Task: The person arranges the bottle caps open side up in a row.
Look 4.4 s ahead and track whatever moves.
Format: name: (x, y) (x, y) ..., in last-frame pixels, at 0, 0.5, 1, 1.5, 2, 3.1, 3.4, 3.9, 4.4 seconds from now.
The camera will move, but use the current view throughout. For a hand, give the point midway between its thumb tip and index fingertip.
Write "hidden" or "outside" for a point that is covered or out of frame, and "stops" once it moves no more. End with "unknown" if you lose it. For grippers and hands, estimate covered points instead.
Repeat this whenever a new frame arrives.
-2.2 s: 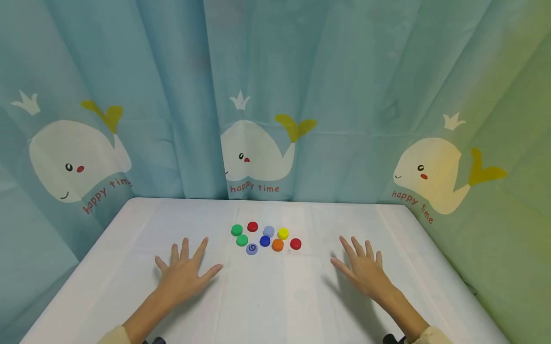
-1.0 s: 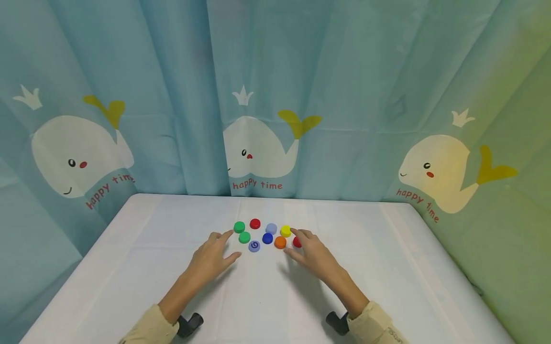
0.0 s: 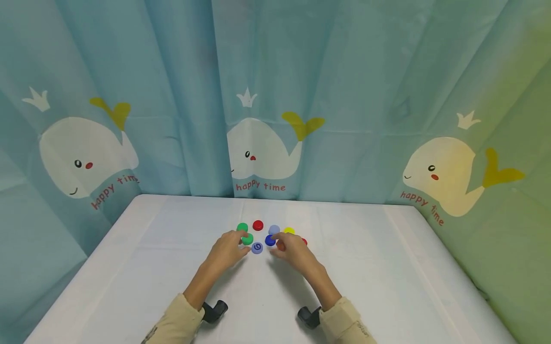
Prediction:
light purple bottle cap with logo: (257, 247) (257, 247) (257, 247) (257, 248) (259, 249) (256, 242) (255, 246) (253, 251) (251, 266)
left hand: (249, 245) (251, 249) (253, 249) (252, 246) (254, 247) (252, 239) (251, 244) (253, 250) (249, 265)
right hand: (271, 246) (261, 250) (260, 252) (257, 252) (259, 252) (253, 247) (252, 250) (250, 253) (251, 269)

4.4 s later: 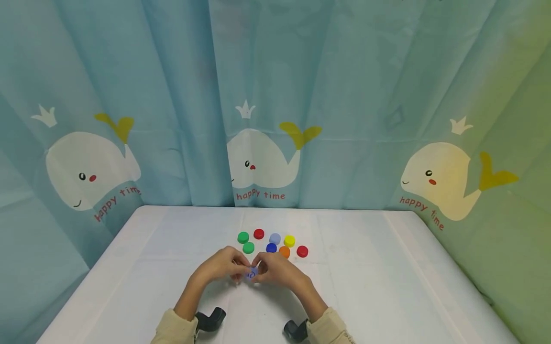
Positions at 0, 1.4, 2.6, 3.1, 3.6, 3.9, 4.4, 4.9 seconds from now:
orange bottle cap: (284, 251) hidden (283, 252) (281, 253) (281, 252) (280, 251) (271, 254) (268, 253)
left hand: (250, 272) (253, 268) (264, 255) (265, 259) (265, 257) (264, 256) (266, 253) (266, 251)
right hand: (252, 276) (262, 266) (283, 255) (283, 255) (281, 255) (280, 255) (271, 257) (268, 256)

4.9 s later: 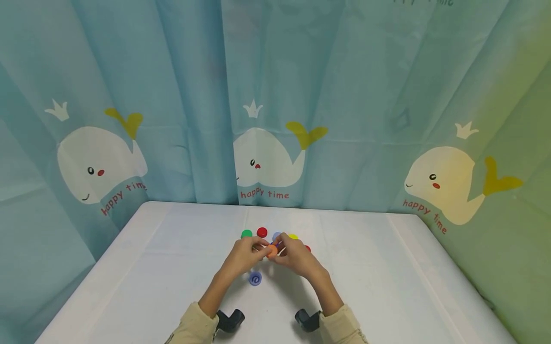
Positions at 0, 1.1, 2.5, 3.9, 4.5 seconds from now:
orange bottle cap: (272, 251) (272, 246) (274, 251) (269, 272) (269, 275)
left hand: (270, 249) (270, 244) (273, 251) (270, 275) (269, 278)
right hand: (271, 254) (272, 250) (275, 252) (274, 276) (272, 281)

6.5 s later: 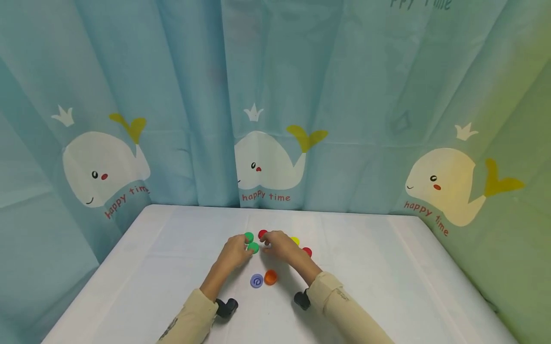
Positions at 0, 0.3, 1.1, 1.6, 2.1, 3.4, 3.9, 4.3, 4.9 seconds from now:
green bottle cap: (253, 247) (254, 246) (253, 246) (255, 244) (259, 242) (274, 233) (280, 236) (282, 242) (285, 252)
left hand: (249, 249) (249, 254) (249, 256) (251, 253) (256, 245) (272, 234) (277, 237) (280, 245) (283, 258)
right hand: (261, 248) (257, 250) (255, 249) (255, 249) (259, 246) (273, 236) (277, 240) (283, 249) (287, 260)

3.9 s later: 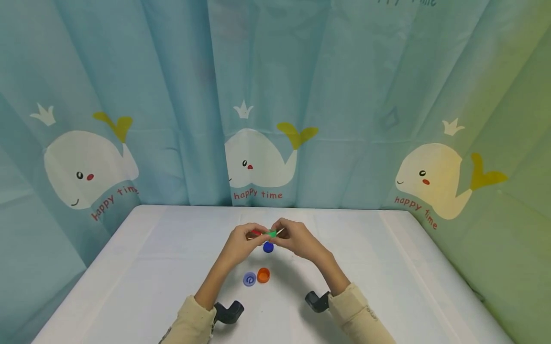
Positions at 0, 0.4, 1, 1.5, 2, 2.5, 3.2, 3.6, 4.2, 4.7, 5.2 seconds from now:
green bottle cap: (272, 234) (274, 240) (277, 250) (279, 263) (279, 270) stops
left hand: (269, 235) (272, 243) (275, 255) (277, 268) (276, 276) (276, 278) (272, 261) (266, 252) (262, 242) (266, 243) (266, 246)
right hand: (269, 238) (275, 247) (279, 258) (282, 271) (281, 279) (279, 282) (281, 268) (279, 255) (273, 248) stops

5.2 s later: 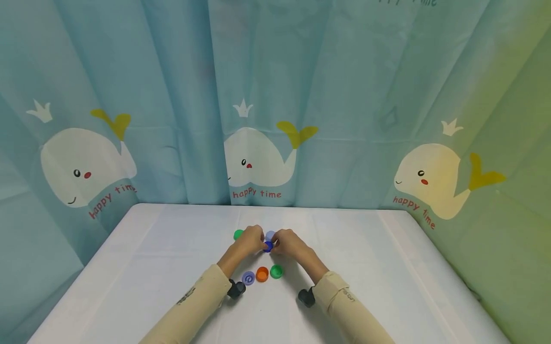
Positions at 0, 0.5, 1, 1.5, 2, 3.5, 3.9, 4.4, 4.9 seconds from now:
dark blue bottle cap: (269, 246) (269, 245) (268, 249) (269, 246) (269, 236) (289, 244) (291, 253) (291, 261) (290, 269)
left hand: (265, 245) (266, 248) (266, 249) (266, 247) (267, 237) (287, 248) (288, 257) (288, 268) (287, 276)
right hand: (272, 250) (270, 252) (269, 253) (269, 249) (271, 237) (291, 251) (293, 260) (294, 269) (293, 277)

